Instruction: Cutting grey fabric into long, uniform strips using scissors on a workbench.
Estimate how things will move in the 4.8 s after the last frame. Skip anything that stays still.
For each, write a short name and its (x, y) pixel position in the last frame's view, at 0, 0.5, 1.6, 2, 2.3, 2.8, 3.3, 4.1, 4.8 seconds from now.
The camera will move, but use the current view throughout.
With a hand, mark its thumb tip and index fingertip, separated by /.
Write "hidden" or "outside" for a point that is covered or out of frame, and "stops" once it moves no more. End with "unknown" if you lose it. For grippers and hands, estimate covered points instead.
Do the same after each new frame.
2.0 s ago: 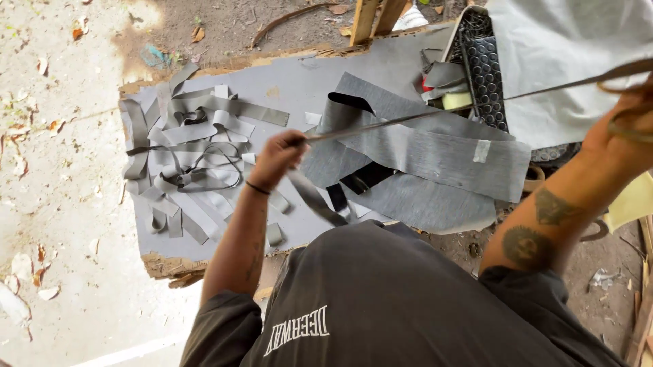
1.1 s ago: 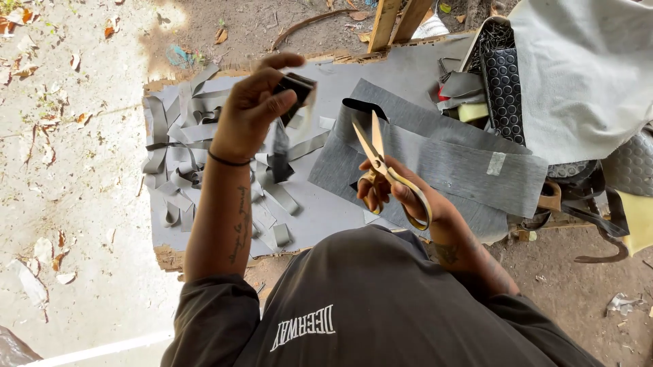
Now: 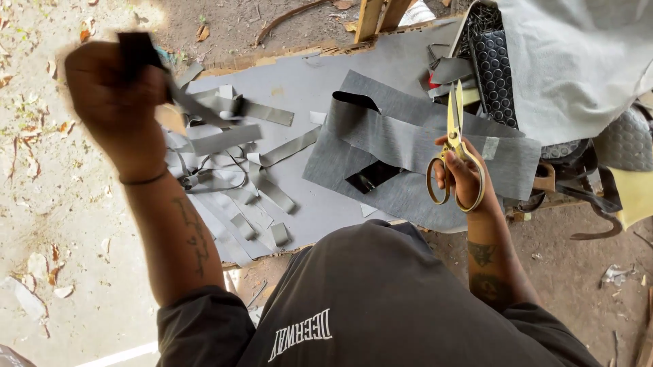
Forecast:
gold-handled scissors: (455, 148) (442, 146) (388, 141) (398, 70) (430, 34) (454, 105) (433, 96) (457, 95) (445, 89)
narrow grey fabric strip: (168, 90) (218, 152) stops
wide grey fabric band: (418, 141) (418, 141) (355, 125) (368, 95) (372, 86) (360, 88) (350, 66) (384, 69) (348, 88)
left hand: (162, 70)/(130, 64) (316, 187)/(309, 173) (360, 160)/(361, 159) (328, 74)/(345, 85) (310, 108)/(367, 124) outside outside (357, 7)/(366, 1) (306, 24)/(295, 18)
right hand: (446, 152)/(437, 143) (425, 155)/(444, 137) (374, 154)/(377, 126) (372, 84)/(389, 55) (392, 66)/(406, 24) (422, 131)/(431, 108) (406, 114)/(416, 87) (415, 124)/(422, 93) (415, 110)/(430, 72)

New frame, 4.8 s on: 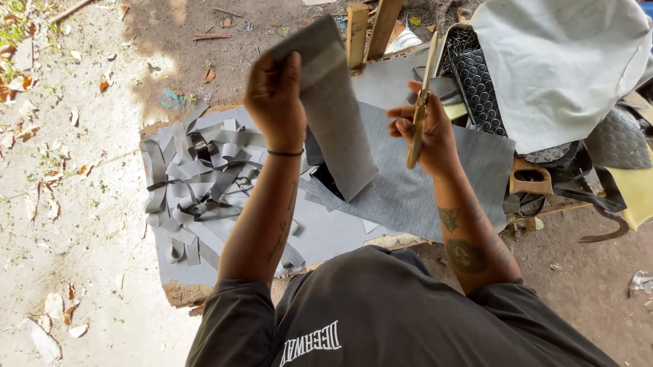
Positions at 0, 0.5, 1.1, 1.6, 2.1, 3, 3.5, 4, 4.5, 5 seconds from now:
gold-handled scissors: (421, 102) (332, 169) (355, 156) (354, 157) (364, 151) (387, 158) (430, 103) (471, 65) (429, 77) (446, 66)
wide grey fabric band: (332, 107) (298, 65) (320, 75) (319, 81) (345, 114) (341, 115) (330, 135) (395, 112) (354, 111) (372, 116)
left hand: (291, 57)/(282, 54) (302, 83)/(302, 90) (324, 93)/(328, 97) (323, 99)/(330, 105) (345, 128)/(347, 140) (294, 98)/(289, 106) (200, 91)/(156, 81) (377, 152)/(362, 65) (327, 82)/(318, 90) (341, 98)/(349, 102)
right hand: (397, 122)/(407, 89) (337, 180)/(312, 187) (361, 159)/(331, 166) (362, 156)/(340, 186) (375, 146)/(349, 148) (361, 164)/(379, 129) (400, 132)/(412, 104) (408, 46)/(429, 23) (385, 97)/(414, 68) (400, 70)/(438, 30)

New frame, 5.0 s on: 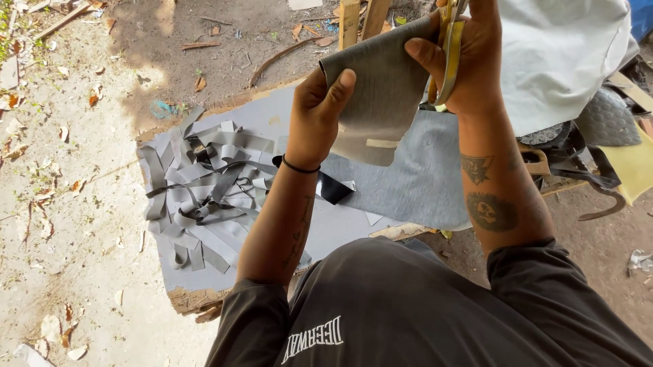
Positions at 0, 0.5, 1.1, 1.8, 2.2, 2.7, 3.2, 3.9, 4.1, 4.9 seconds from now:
gold-handled scissors: (451, 36) (406, 80) (358, 131) (364, 128) (356, 149) (355, 169) (321, 174) (351, 216) (429, 229) (442, 228)
wide grey fabric band: (380, 92) (339, 95) (311, 42) (324, 63) (328, 100) (340, 123) (310, 141) (313, 214) (327, 239) hidden
left hand: (349, 75)/(356, 82) (325, 57)/(324, 58) (320, 68)/(323, 72) (350, 107)/(341, 97) (334, 126)/(338, 127) (338, 144)/(341, 145) (323, 191)/(317, 168) (316, 229)/(314, 233) (300, 231)/(297, 235) unknown
right hand: (407, 43)/(441, 0) (400, 106)/(380, 77) (365, 138)/(332, 147) (367, 123)/(345, 140) (363, 143)/(346, 149) (363, 159)/(349, 168) (328, 158)/(318, 163) (368, 200)/(342, 216) (440, 219)/(422, 228) (437, 224)/(438, 223)

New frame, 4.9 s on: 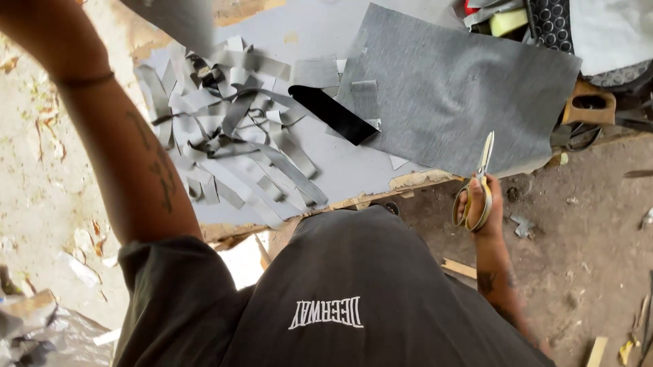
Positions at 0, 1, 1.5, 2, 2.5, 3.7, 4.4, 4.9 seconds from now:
gold-handled scissors: (480, 181) (405, 179) (420, 170) (416, 178) (395, 177) (376, 173) stops
black-backed grey fabric strip: (329, 112) (316, 89) (328, 73) (340, 58) (351, 82) (341, 87) (340, 86) (346, 92)
right hand: (475, 178)/(475, 175) (397, 183)/(404, 176) (412, 173)/(419, 165) (411, 178)/(410, 170) (389, 177)/(390, 171) (370, 173)/(370, 176) stops

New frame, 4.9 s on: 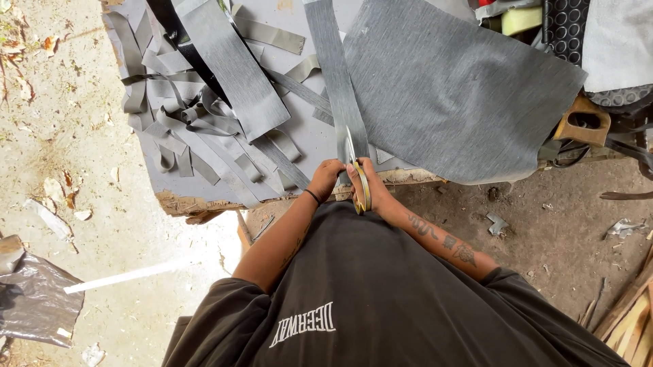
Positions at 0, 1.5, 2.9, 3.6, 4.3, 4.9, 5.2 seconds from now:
gold-handled scissors: (356, 167) (358, 136) (355, 150) (360, 123) (367, 102) (383, 94) (387, 88)
black-backed grey fabric strip: (336, 76) (342, 84) (342, 98) (347, 78) (361, 67) (378, 77) (380, 76)
left hand: (344, 165)/(342, 173) (348, 200)/(350, 199) (345, 148)/(337, 157) (350, 149)/(341, 159) (355, 154)/(351, 163) (354, 171)/(353, 179) (354, 174)/(352, 182)
right hand: (348, 163)/(349, 164) (349, 129)/(350, 133) (349, 143)/(349, 147) (354, 116)/(353, 121) (360, 95)/(359, 101) (379, 86)/(375, 94) (382, 77)/(378, 86)

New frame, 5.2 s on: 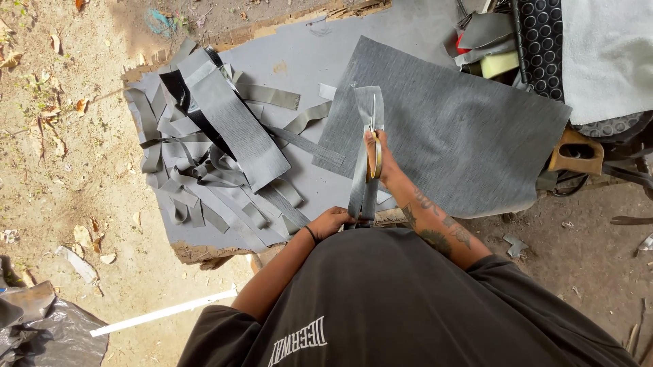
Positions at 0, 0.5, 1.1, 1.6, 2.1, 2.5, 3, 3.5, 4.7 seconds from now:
gold-handled scissors: (374, 138) (375, 128) (376, 154) (378, 216) (362, 215) (369, 158) (338, 182) (323, 221) (328, 214)
black-backed grey fabric strip: (367, 127) (367, 180) (344, 184) (344, 184) (344, 204) (331, 194) (296, 163) (322, 156) (322, 175)
narrow grey fabric strip with tape: hidden hidden (285, 186) (244, 161) stops
left hand: (352, 218)/(350, 225) (348, 220)/(346, 227) (314, 210)/(317, 213) (311, 189)/(305, 185) (352, 190)/(334, 201) (330, 221)/(335, 220) (299, 181)/(298, 168) (312, 182)/(316, 150) (312, 212)/(324, 175)
right hand: (368, 130)/(367, 135) (368, 119)/(368, 123) (366, 151)/(371, 147) (368, 213)/(378, 207) (348, 217)/(368, 201) (345, 164)/(375, 153) (322, 187)/(342, 173) (309, 218)/(317, 198) (322, 203)/(324, 196)

